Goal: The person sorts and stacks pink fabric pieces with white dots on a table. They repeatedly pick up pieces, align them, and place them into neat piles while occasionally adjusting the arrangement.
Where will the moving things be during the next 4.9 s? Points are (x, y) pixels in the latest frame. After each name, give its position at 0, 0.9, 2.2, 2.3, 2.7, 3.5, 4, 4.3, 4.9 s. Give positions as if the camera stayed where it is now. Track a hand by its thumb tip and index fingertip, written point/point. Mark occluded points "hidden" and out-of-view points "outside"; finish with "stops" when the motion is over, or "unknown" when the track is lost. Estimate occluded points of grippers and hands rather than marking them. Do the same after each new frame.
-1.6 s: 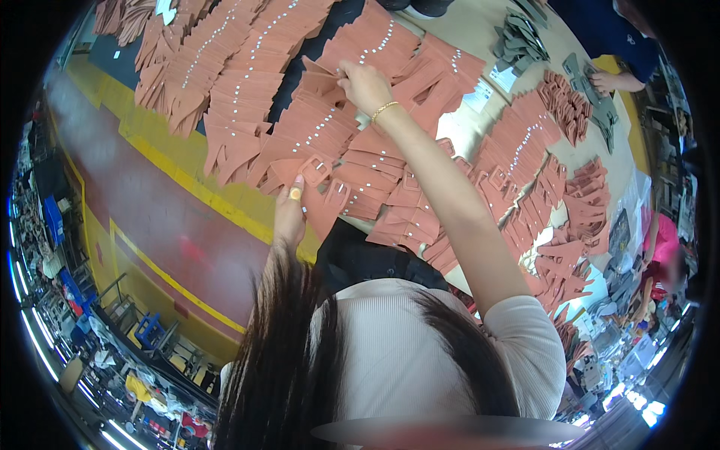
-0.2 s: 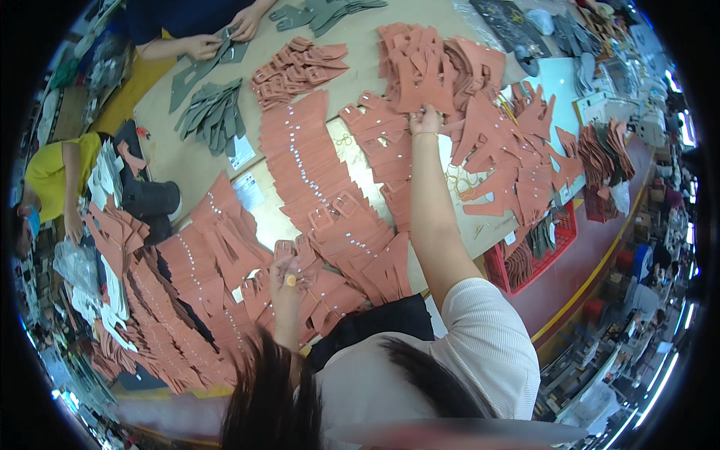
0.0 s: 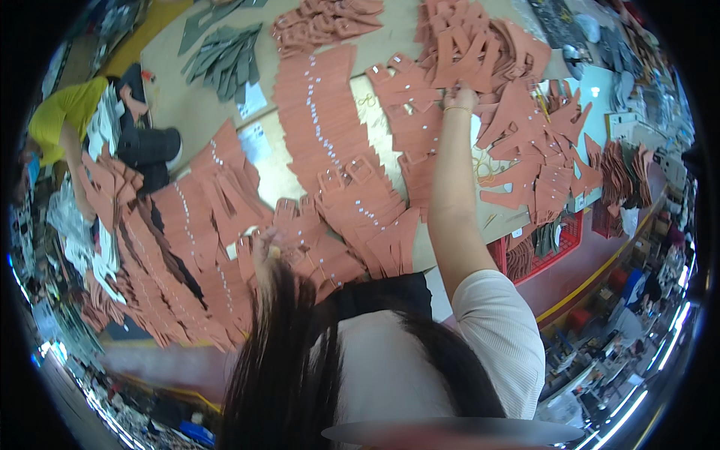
pink buckled fabric piece: (349, 187) (351, 184) (287, 247) (277, 270) (255, 306) (247, 343) (243, 330) (235, 327) hidden
pink pronged fabric piece: hidden hidden hidden hidden hidden (222, 254) (203, 267) (161, 259) (273, 258)
left hand: (277, 240)/(275, 232) (292, 245)/(300, 239) (283, 258)/(287, 252) (275, 271)/(280, 254) (248, 305)/(250, 284) (252, 338)/(246, 330) (254, 325)/(258, 319) (245, 325)/(242, 316) (275, 281)/(262, 267)
right hand: (456, 80)/(463, 81) (367, 188)/(385, 169) (317, 217)/(322, 212) (310, 243)/(313, 237) (288, 282)/(289, 275) (230, 255)/(230, 250) (210, 261)/(210, 259) (174, 259)/(174, 256) (294, 271)/(299, 269)

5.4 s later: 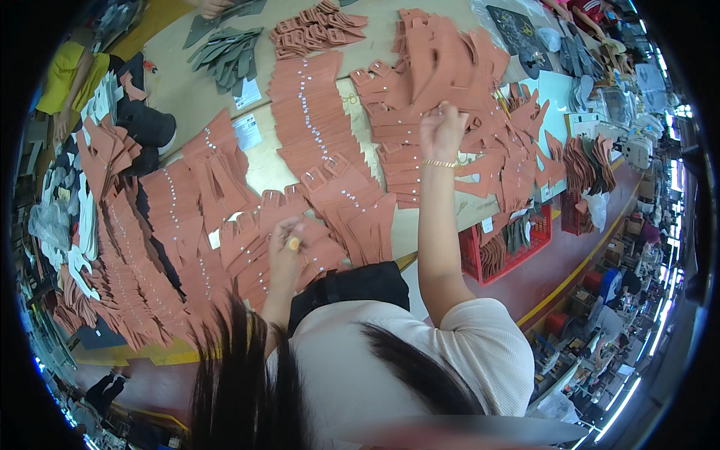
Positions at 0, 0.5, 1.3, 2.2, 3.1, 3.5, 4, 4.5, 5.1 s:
pile of paired pink fabric pieces: (428, 43) (428, 43) (431, 53) (433, 1) (442, 0) stops
pink buckled fabric piece: (332, 182) (332, 182) (332, 182) (332, 182) (332, 182) (332, 182) (332, 182) (330, 179) (272, 204)
left hand: (300, 227)/(298, 220) (267, 244)/(267, 236) (266, 250)/(266, 247) (262, 223)/(268, 228) (221, 105)/(272, 111) (442, 303)/(535, 364) (415, 380)/(486, 411) (300, 424)/outside (235, 303)/(246, 296)
right hand: (441, 102)/(460, 91) (438, 85)/(433, 89) (423, 90)/(448, 73) (415, 11)/(437, 1) (405, 48)/(422, 31) (403, 199)/(412, 181) (373, 236)/(375, 224) (346, 169)/(358, 156) (289, 187)/(293, 182)

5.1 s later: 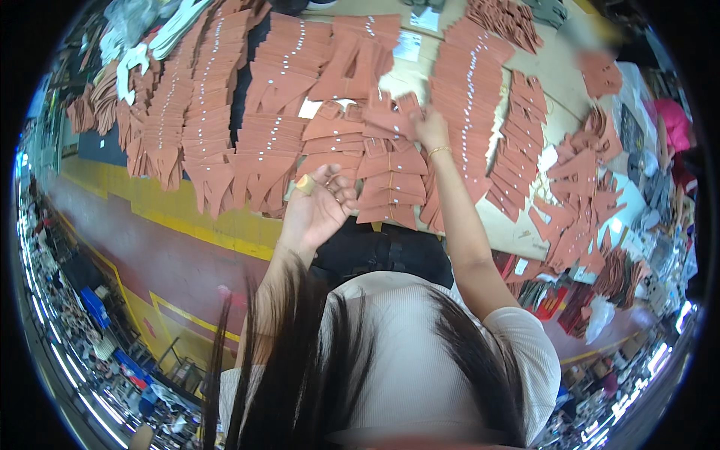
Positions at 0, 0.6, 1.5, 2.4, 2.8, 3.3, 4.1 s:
pink pronged fabric piece: (358, 65) (358, 65) (370, 61) (372, 43) (451, 1) (399, 122) (398, 120)
left hand: (317, 167)/(334, 169) (273, 106)/(279, 101) (370, 54)/(361, 38) (368, 51)/(361, 41) (367, 77)/(364, 67) (347, 146)/(354, 144) (335, 148)/(340, 149)
right hand: (414, 114)/(418, 113) (418, 130)/(426, 126) (376, 38)/(377, 37) (374, 26)/(372, 27) (459, 20)/(461, 19) (396, 145)/(393, 144) (397, 139)/(391, 138)

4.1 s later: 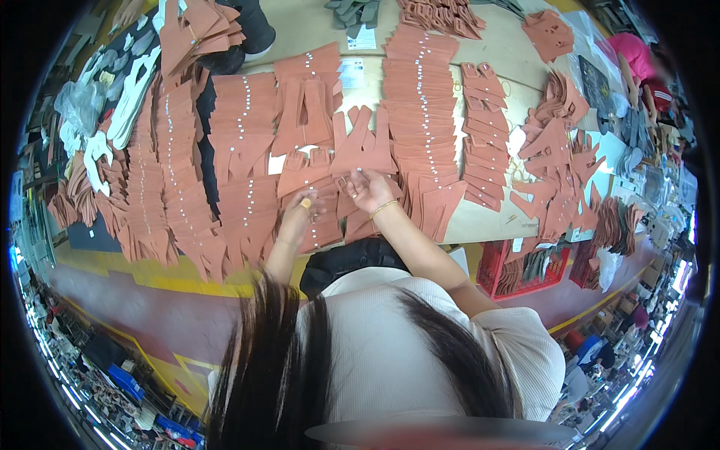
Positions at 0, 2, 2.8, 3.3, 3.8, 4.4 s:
pink pronged fabric piece: (362, 148) (546, 43) hidden hidden hidden hidden
left hand: (310, 195)/(315, 192) (325, 177)/(325, 174) (366, 198)/(340, 173) stops
right hand: (366, 168)/(360, 168) (528, 49)/(524, 46) (397, 96)/(401, 80) stops

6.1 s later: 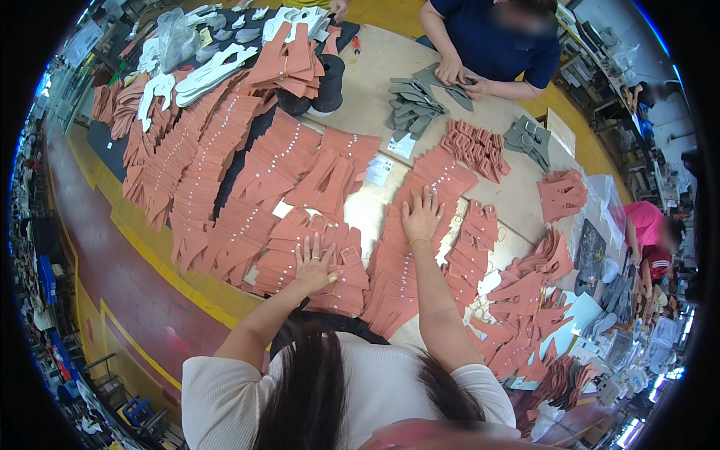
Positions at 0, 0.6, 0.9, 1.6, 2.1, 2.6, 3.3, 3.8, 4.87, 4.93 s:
stack of pink buckled pieces: (475, 148) (475, 148) (475, 148) (475, 148) (475, 148) (475, 148) (471, 151) (478, 149) (490, 143) (493, 143)

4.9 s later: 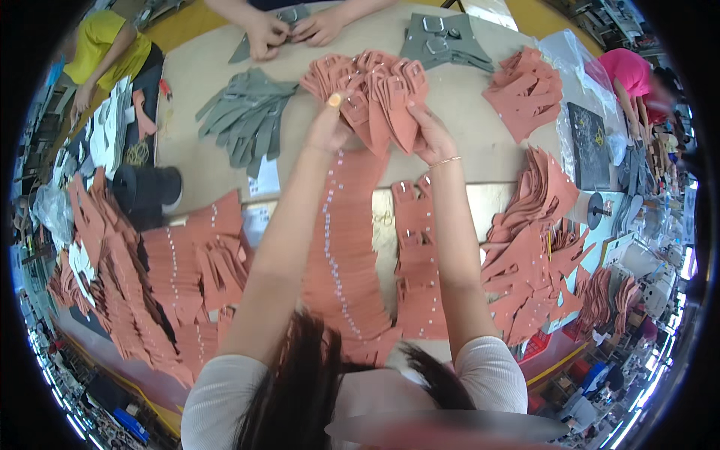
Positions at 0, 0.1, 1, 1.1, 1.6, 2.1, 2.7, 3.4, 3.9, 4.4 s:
stack of pink buckled pieces: (371, 96) (371, 100) (334, 282) (326, 286) stops
left hand: (350, 89)/(356, 81) (348, 96)/(356, 87) (305, 257)/(294, 237) (303, 266)/(289, 242) unknown
right hand: (407, 103)/(400, 100) (410, 110)/(403, 103) (355, 291)/(352, 286) (357, 291)/(354, 285) unknown

